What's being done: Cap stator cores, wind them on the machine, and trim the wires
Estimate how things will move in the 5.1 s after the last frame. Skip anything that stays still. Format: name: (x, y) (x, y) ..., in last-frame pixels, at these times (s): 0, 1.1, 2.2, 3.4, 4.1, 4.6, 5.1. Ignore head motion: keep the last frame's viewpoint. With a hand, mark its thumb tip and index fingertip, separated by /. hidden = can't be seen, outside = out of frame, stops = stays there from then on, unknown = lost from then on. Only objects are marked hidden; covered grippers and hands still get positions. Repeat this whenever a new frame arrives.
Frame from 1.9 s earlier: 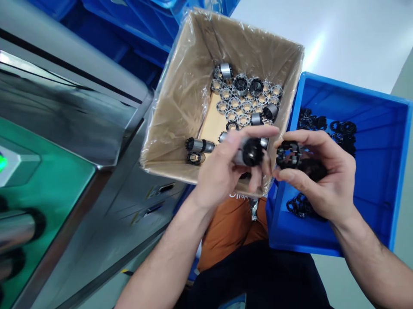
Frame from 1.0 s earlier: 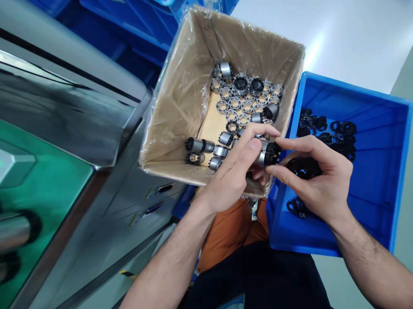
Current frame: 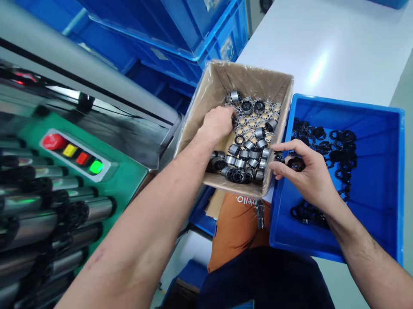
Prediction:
silver stator core: hidden (268, 157) (269, 160) hidden (244, 150) (219, 153) hidden
black plastic end cap: (279, 158) (271, 158) (271, 160) (268, 159) (237, 152) hidden hidden
bunch of black plastic end caps: hidden hidden hidden hidden (296, 205) (293, 206) (307, 181)
left hand: (235, 122)/(239, 118) (253, 146)/(280, 149) (265, 160)/(283, 148) unknown
right hand: (263, 167)/(271, 153) (256, 174)/(271, 157) (259, 170)/(269, 154) (262, 172)/(267, 152) (286, 175)/(284, 153) (298, 213)/(284, 218) (303, 170)/(297, 175)

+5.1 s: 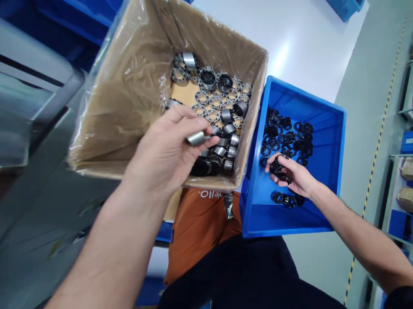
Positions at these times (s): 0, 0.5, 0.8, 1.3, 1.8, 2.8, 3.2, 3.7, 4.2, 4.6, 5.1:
silver stator core: hidden (218, 160) (216, 161) (225, 145) (233, 150) (226, 136) (232, 147) (233, 148) (234, 149) (186, 144) hidden
black plastic end cap: hidden (250, 156) (248, 154) (247, 155) (245, 151) (215, 133) hidden hidden hidden hidden hidden
black plastic end cap: hidden hidden hidden hidden hidden (249, 154) (244, 149) (243, 147) (245, 150) hidden hidden
bunch of black plastic end caps: (279, 169) (268, 156) (264, 157) (272, 152) (267, 153) (264, 158) (262, 152) (258, 153) (259, 154) (271, 145) (286, 161)
right hand: (276, 158)/(268, 163) (238, 163)/(255, 160) (232, 179)/(259, 159) (247, 150)/(246, 147) (249, 147)/(241, 145) (231, 171)/(239, 149) (230, 168)/(241, 142) (233, 163)/(240, 140) (230, 162)/(241, 144) (250, 148)/(244, 135) (249, 157)/(242, 140)

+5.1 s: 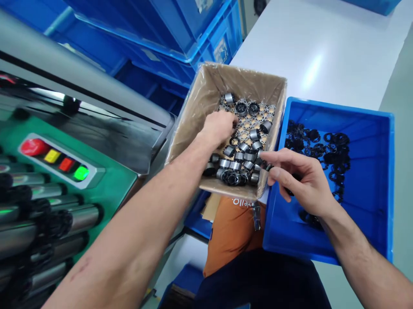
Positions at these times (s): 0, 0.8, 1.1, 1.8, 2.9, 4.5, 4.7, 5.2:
silver stator core: hidden (249, 159) (252, 161) (253, 161) (253, 164) (257, 178) (246, 171) (258, 162)
black plastic end cap: (265, 165) (268, 157) (260, 162) (261, 162) (259, 166) (249, 177) (239, 170) (246, 168)
black plastic end cap: hidden hidden hidden hidden hidden (271, 171) (270, 162) (268, 164)
left hand: (233, 130)/(238, 126) (242, 134)/(262, 155) (243, 144)/(266, 152) (246, 141)/(267, 154) (247, 144)/(264, 158) (283, 182)/(274, 181) (269, 170)/(264, 161) (256, 154)/(272, 148)
right hand: (264, 172)/(258, 157) (256, 178)/(272, 151) (257, 179)/(261, 159) (256, 176)/(261, 155) (257, 179)/(254, 159) (271, 171)/(260, 156) (267, 169)/(271, 158) (273, 160)/(265, 157)

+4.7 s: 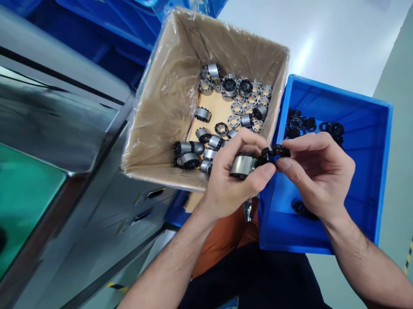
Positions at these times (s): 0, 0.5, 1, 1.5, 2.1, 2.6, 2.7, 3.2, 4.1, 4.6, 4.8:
silver stator core: (243, 166) (258, 154) (258, 158) (197, 148) hidden hidden hidden hidden hidden hidden hidden
black plastic end cap: (232, 165) (241, 161) (249, 158) hidden hidden hidden hidden hidden hidden hidden hidden
silver stator core: hidden (251, 176) hidden hidden hidden (235, 142) (235, 153) (236, 161) (249, 162) stops
bunch of black plastic end caps: hidden hidden hidden (306, 199) (307, 183) (301, 167) (293, 161) (278, 164) (280, 166) (282, 168) (285, 168)
left hand: (274, 165)/(265, 153) (256, 144)/(273, 136) (280, 167)/(281, 141) (221, 150)/(199, 114) (216, 122)/(208, 117) (248, 122)/(247, 135) (246, 123)/(249, 148) (271, 173)/(261, 163) (236, 136)/(270, 143) (246, 157)/(273, 134) (250, 162)/(274, 135)
right hand: (271, 163)/(277, 148) (275, 151)/(267, 148) (271, 151)/(262, 150) (320, 210)/(292, 205) (305, 185)/(294, 179) (285, 162)/(280, 153) (266, 170)/(275, 146) (259, 178)/(261, 142) (264, 160)/(261, 152) (276, 163)/(264, 152) (278, 164)/(263, 157)

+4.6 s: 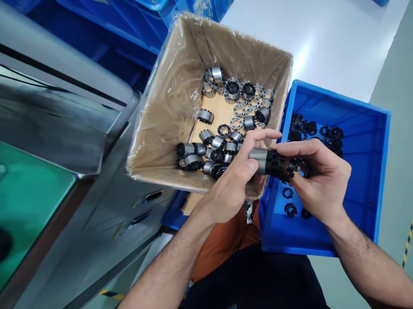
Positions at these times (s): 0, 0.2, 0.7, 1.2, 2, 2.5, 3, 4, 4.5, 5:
silver stator core: (259, 160) (259, 162) (259, 163) (262, 169) (250, 151) (257, 156) (256, 155) (261, 158) (264, 161) (260, 158)
bunch of black plastic end caps: (289, 169) (292, 170) (290, 175) (289, 183) (300, 172) (291, 181) (297, 171) (300, 167) (301, 170) hidden
black plastic end cap: (272, 163) (273, 164) (272, 167) (274, 173) hidden hidden hidden hidden hidden hidden
black plastic end cap: hidden hidden hidden hidden (275, 141) (270, 156) (268, 157) (273, 160) stops
left hand: (255, 159)/(280, 137) (259, 163)/(281, 138) (258, 162)/(283, 142) (261, 157)/(286, 147) (249, 132)/(263, 143) (245, 139)/(268, 145) (261, 146)/(272, 152) (256, 144)/(271, 153) (259, 151)/(274, 151) (282, 174)/(284, 151)
right hand: (282, 164)/(272, 154) (283, 166)/(272, 159) (285, 169)/(268, 168) (285, 173)/(269, 170) (278, 159)/(278, 150) (257, 175)/(274, 148) (267, 161)/(272, 155) (275, 154)/(278, 149) (278, 155)/(271, 158) (276, 160)/(270, 168)

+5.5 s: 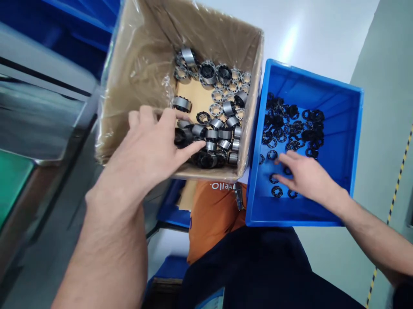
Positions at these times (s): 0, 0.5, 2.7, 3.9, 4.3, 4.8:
silver stator core: hidden hidden (239, 153) (237, 139) (238, 139) (221, 134)
black plastic end cap: hidden hidden hidden (248, 140) (249, 139) (234, 134)
left hand: (211, 137)/(191, 116) (213, 106)/(219, 102) (268, 162)/(249, 155) (229, 124)/(254, 126) (232, 124)/(256, 125) (238, 132)/(241, 121)

